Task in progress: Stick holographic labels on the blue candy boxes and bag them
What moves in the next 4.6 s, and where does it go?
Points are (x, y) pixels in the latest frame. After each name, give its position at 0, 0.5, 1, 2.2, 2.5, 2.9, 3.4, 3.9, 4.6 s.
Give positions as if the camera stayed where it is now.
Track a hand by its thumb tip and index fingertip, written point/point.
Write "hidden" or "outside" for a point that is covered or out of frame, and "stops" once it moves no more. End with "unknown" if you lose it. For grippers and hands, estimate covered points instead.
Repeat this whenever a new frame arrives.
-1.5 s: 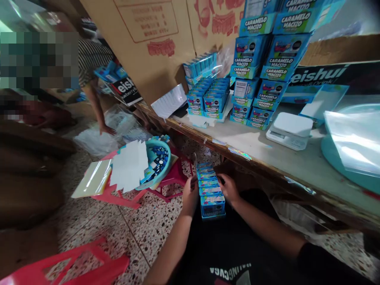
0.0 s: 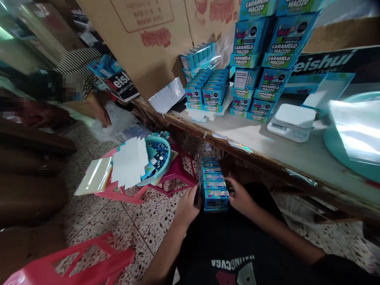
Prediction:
blue candy box pack in clear bag: (214, 184) (215, 184) (214, 184) (211, 176) (211, 175) (211, 173) (210, 172) (209, 169) (203, 172)
left hand: (199, 198)/(201, 185) (204, 196)/(196, 177) (215, 206)/(204, 185) (209, 200)/(205, 185) (208, 197)/(205, 186) (208, 196)/(205, 194) (206, 194)/(203, 184) (204, 192)/(199, 188) (198, 170)/(199, 162)
right hand: (225, 193)/(221, 180) (226, 193)/(220, 184) (229, 195)/(219, 187) (223, 199)/(220, 186) (221, 198)/(220, 188) (221, 196)/(220, 187) (220, 194)/(222, 193) (219, 192)/(223, 196) (206, 162)/(200, 170)

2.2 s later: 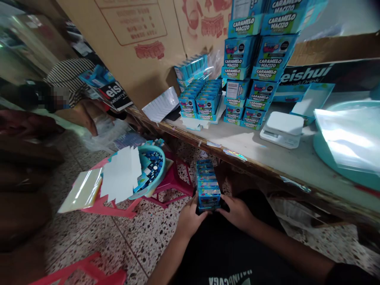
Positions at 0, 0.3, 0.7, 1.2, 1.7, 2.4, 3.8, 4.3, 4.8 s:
blue candy box pack in clear bag: (207, 184) (207, 184) (207, 182) (206, 181) (205, 178) (199, 182) hidden hidden hidden
left hand: (205, 210)/(201, 195) (204, 208)/(201, 196) (205, 207)/(201, 205) (202, 205)/(199, 194) (200, 203)/(195, 199) (193, 180)/(194, 171) unknown
right hand: (220, 210)/(216, 196) (218, 208)/(216, 197) (218, 206)/(217, 197) (217, 205)/(218, 203) (216, 202)/(220, 206) (202, 171)/(195, 179) unknown

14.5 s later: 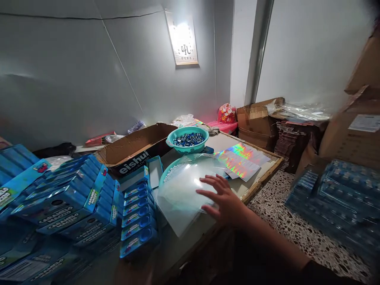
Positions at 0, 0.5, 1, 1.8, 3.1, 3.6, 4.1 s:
holographic label sheet: (233, 165) (236, 163) (246, 177) (250, 238) (275, 270) (341, 256) outside
right hand: (206, 203)/(198, 189) (240, 180)/(238, 176) (262, 195)/(257, 191) (293, 245)/(299, 208) (304, 248)/(302, 249) outside (294, 277)/(294, 242)

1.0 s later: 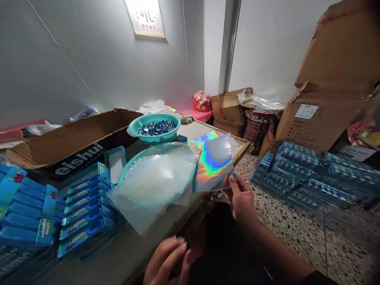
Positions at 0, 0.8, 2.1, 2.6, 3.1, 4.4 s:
holographic label sheet: (214, 163) (216, 222) (232, 253) (286, 223) (265, 255) (222, 257)
right hand: (229, 178)/(226, 175) (253, 218)/(258, 185) (260, 219)/(258, 221) (321, 250)/(335, 271) (252, 245)/(252, 216) (221, 263)/(217, 267)

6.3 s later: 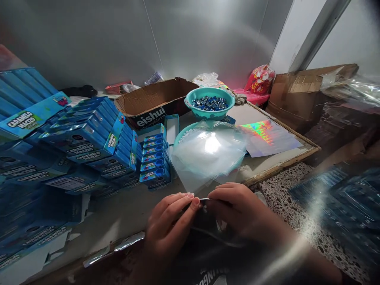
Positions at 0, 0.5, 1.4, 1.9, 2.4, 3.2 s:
holographic label sheet: (218, 204) (220, 202) (221, 207) (213, 214) (275, 160) (259, 159)
small holographic label strip: hidden hidden hidden hidden (167, 212) (159, 196)
left hand: (192, 208)/(200, 202) (197, 201)/(202, 195) (196, 208)/(201, 201) (196, 217)/(200, 220) (157, 214)/(146, 208) (137, 204)/(128, 188)
right hand: (209, 201)/(210, 212) (210, 200)/(212, 209) (211, 207)/(213, 216) (212, 210)/(215, 220) (288, 148)/(285, 148) (269, 139)/(267, 144)

